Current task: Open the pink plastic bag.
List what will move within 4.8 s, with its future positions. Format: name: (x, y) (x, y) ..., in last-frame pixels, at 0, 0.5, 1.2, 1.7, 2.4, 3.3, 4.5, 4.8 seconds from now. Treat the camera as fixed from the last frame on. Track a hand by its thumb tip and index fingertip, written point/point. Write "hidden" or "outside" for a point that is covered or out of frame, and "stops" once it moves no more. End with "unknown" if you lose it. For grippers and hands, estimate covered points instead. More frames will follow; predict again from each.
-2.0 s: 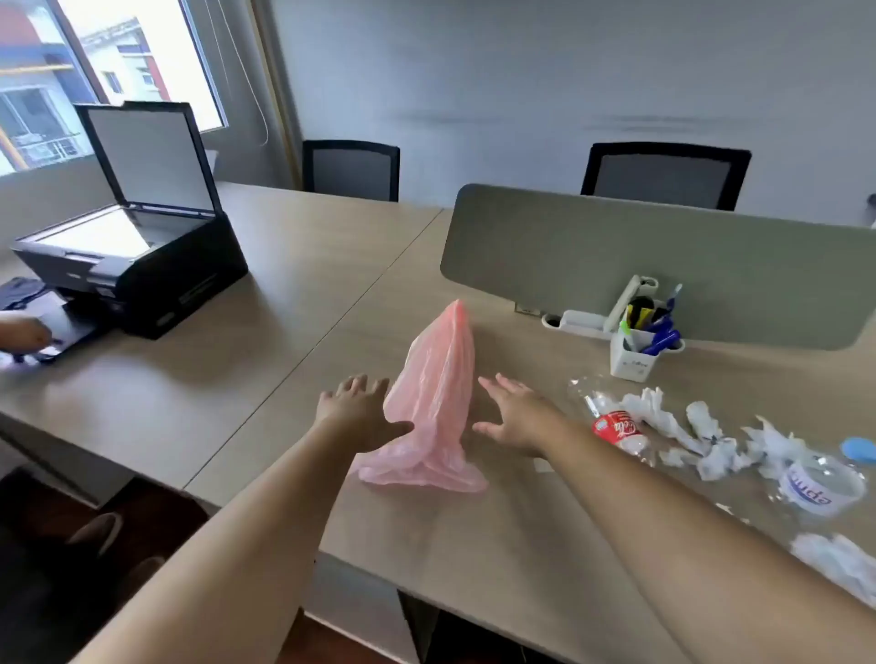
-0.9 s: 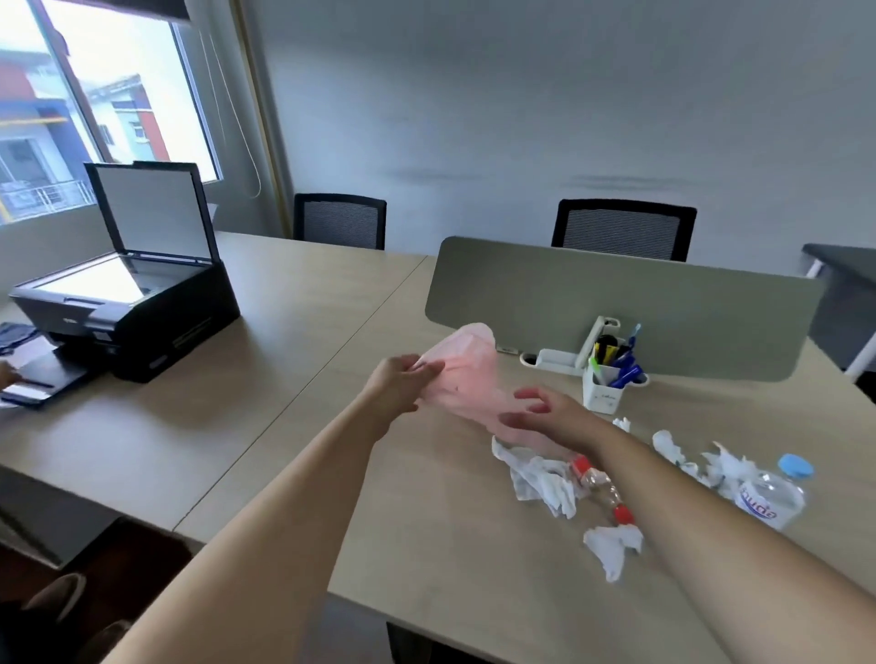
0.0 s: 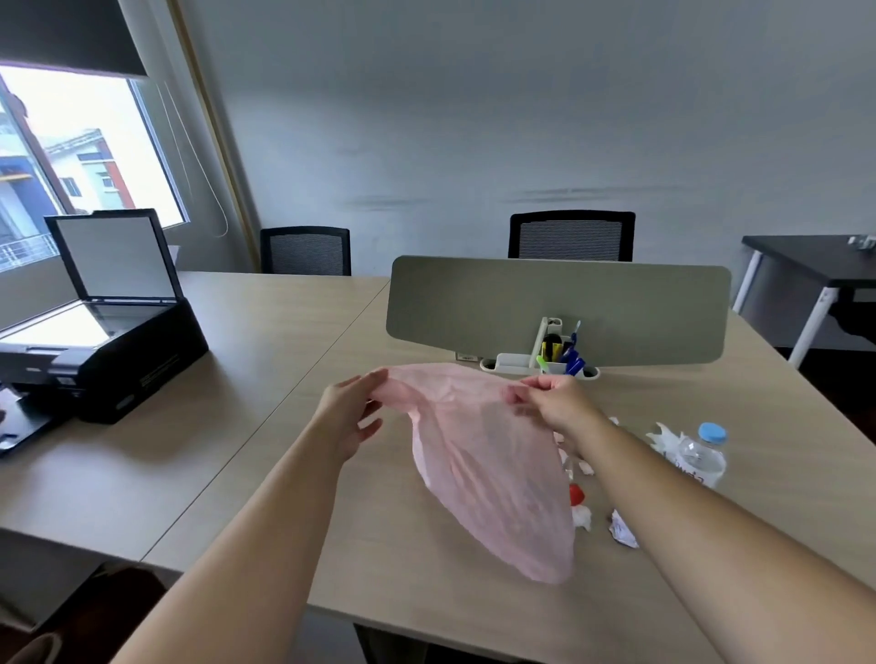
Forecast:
pink plastic bag: (490, 463) (518, 483) (504, 499) (532, 461) (516, 479) (527, 467) (581, 469) (569, 440)
left hand: (389, 375)/(390, 379) (360, 447)/(387, 447) (466, 392)/(467, 373) (454, 340)/(458, 340) (520, 426)/(509, 375) (467, 354)/(471, 339) (516, 342)/(531, 337) (475, 357)/(490, 352)
right hand: (512, 389)/(509, 391) (526, 352)/(524, 370) (521, 322)/(510, 355) (598, 456)/(596, 453) (595, 362)/(578, 398) (629, 375)/(620, 383) (628, 443)/(662, 407) (646, 363)/(631, 384)

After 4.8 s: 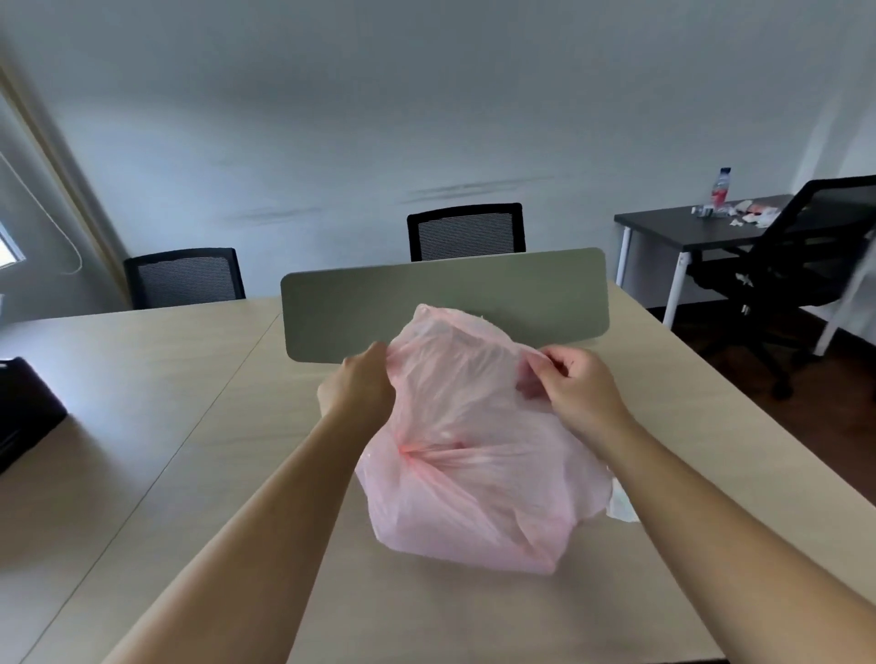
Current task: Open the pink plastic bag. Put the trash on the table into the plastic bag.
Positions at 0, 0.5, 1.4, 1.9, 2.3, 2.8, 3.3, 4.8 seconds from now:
pink plastic bag: (472, 445) (450, 476) (459, 455) (439, 478) (420, 489) (444, 462) (393, 416) (348, 464)
cola bottle with red label: hidden hidden hidden hidden hidden hidden (498, 472) (453, 441)
left hand: (366, 376)/(381, 368) (429, 425)/(432, 364) (369, 368)/(403, 334) (350, 365)/(397, 340) (343, 372)/(387, 386) (330, 373)/(343, 351) (255, 400)/(253, 326) (305, 435)/(306, 378)
right hand: (530, 354)/(520, 377) (486, 348)/(477, 373) (579, 352)/(554, 383) (469, 384)/(487, 362) (511, 407)/(494, 410) (534, 375)/(522, 368) (501, 384)/(501, 378) (456, 480)/(481, 437)

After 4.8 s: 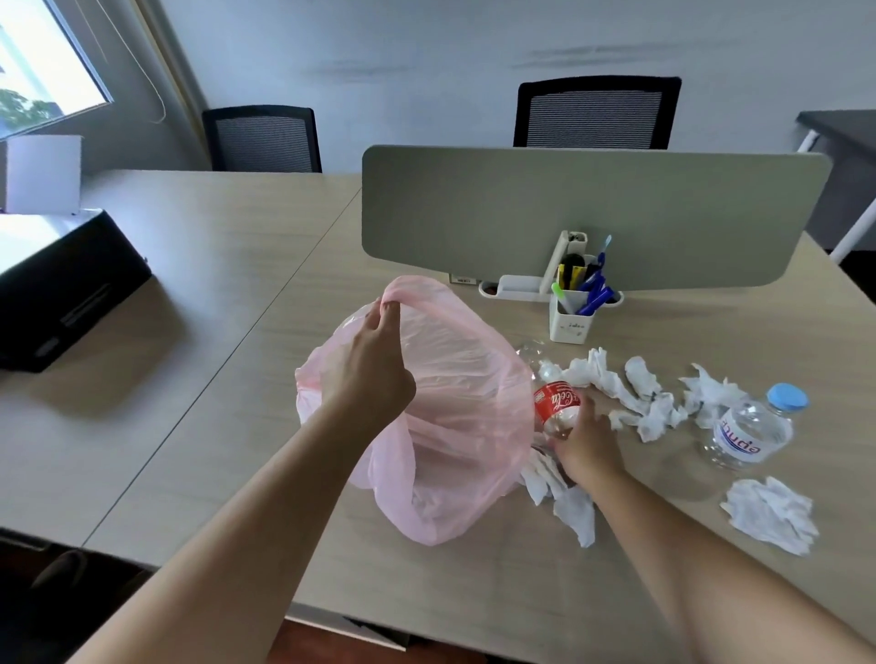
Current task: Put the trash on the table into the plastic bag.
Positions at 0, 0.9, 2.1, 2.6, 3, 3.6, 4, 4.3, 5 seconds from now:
pink plastic bag: (431, 411) (463, 403) (431, 398) (431, 419) (430, 440) (431, 412) (432, 408) (437, 411) (430, 420)
cola bottle with red label: (553, 397) (452, 426) stops
large white tissue: (542, 474) hidden (561, 476) (468, 422) (470, 463) stops
white tissue piece: (576, 513) hidden (599, 500) (481, 446) hidden hidden hidden hidden hidden
long twisted white tissue: (598, 376) (598, 376) (598, 376) (598, 376) (598, 376) (598, 376) (582, 379) (585, 397) (462, 493)
left hand: (385, 365)/(392, 294) (386, 371)/(391, 292) (365, 357)/(340, 279) (421, 404)/(409, 315) (414, 422)/(400, 328) (409, 371)/(400, 298) (423, 373)/(417, 301) (431, 376)/(426, 302) (441, 384)/(433, 307)
right hand: (543, 436)/(582, 393) (450, 446)/(459, 405) (588, 451)/(577, 456) (478, 393)/(467, 393) (528, 412)/(516, 405) (614, 448)/(570, 368) (574, 403)/(568, 388) (581, 383)/(572, 384) (548, 388)/(532, 354)

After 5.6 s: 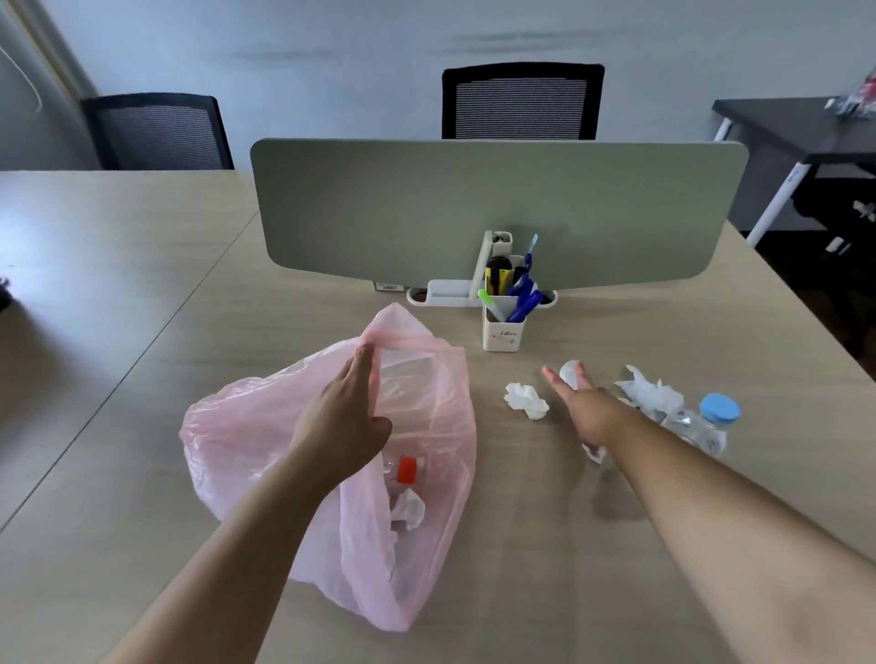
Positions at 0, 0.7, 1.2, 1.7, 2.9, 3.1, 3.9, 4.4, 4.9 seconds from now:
pink plastic bag: (356, 463) (358, 467) (350, 468) (338, 463) (472, 419) (495, 432) (514, 434) (485, 433) (505, 442)
water bottle with blue cap: (698, 430) (698, 430) (698, 430) (698, 430) (698, 430) (698, 430) (499, 411) (425, 427) (425, 427)
small white tissue wad: (571, 374) (519, 418) (409, 393) (444, 401) stops
crumpled white tissue: (595, 450) (518, 434) (407, 405) hidden hidden hidden hidden hidden hidden
left hand: (374, 417)/(366, 330) (368, 423)/(360, 337) (348, 434)/(336, 336) (268, 450)/(240, 348) (362, 412)/(339, 319) (399, 420)/(372, 324) (408, 419)/(390, 324) (385, 417)/(368, 317) (416, 428)/(392, 331)
right hand: (598, 431)/(549, 375) (520, 425)/(513, 417) (395, 398)/(397, 389) (425, 475)/(460, 451) (615, 356)/(602, 331) (698, 367)/(679, 336) (533, 375)/(538, 373) (469, 450)/(450, 429) (705, 477)/(704, 431)

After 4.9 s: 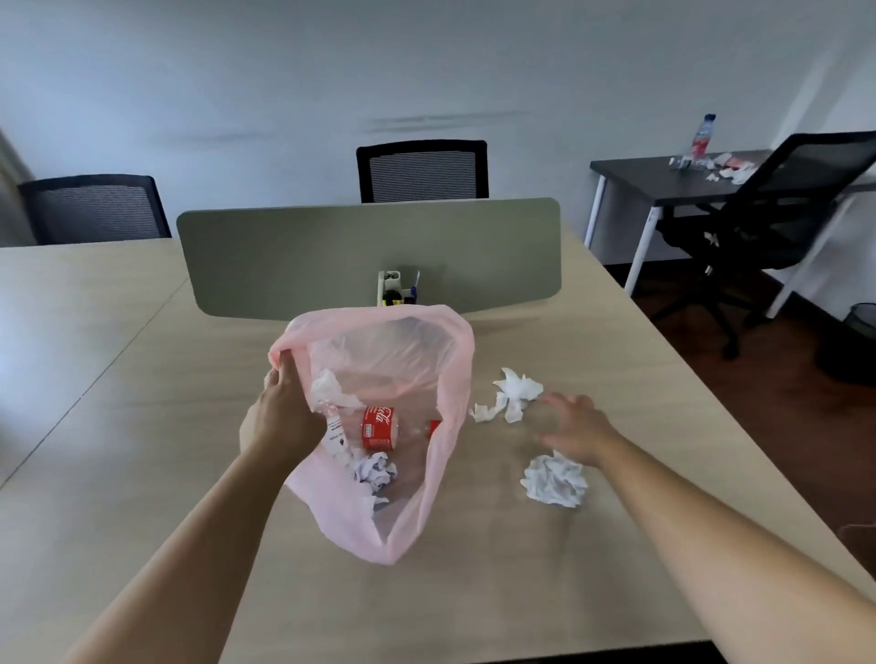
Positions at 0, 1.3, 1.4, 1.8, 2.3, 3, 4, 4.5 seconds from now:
pink plastic bag: (379, 422) (388, 416) (391, 420) (392, 424) (411, 411) (396, 415) (469, 408) (477, 405)
ragged white tissue: (511, 396) (511, 396) (511, 396) (505, 405) (386, 384) (351, 451) hidden hidden
left hand: (306, 416)/(284, 344) (326, 390)/(300, 321) (329, 392)/(302, 326) (334, 396)/(308, 333) (342, 392)/(313, 320) (293, 434)/(269, 351) (382, 451)/(357, 378) (411, 460)/(389, 381)
right hand: (537, 435)/(540, 404) (498, 370)/(522, 334) (479, 396)/(508, 355) (512, 405)/(509, 405) (378, 397)/(368, 386) (487, 375)/(480, 371) (555, 345)/(548, 334) (596, 390)/(614, 360)

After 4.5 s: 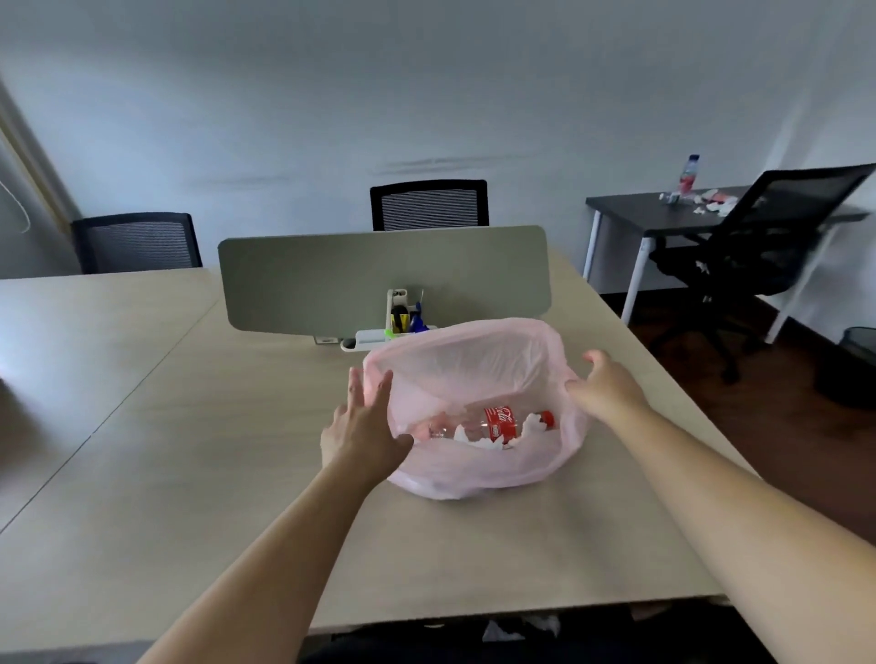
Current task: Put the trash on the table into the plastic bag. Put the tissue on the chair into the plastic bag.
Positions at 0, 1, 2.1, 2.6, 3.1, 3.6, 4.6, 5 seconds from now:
black mesh-back chair: (547, 638) outside outside outside stops
left hand: (405, 434)/(388, 368) outside outside outside outside outside outside unknown
right hand: (570, 380)/(588, 356) outside outside outside outside outside outside outside

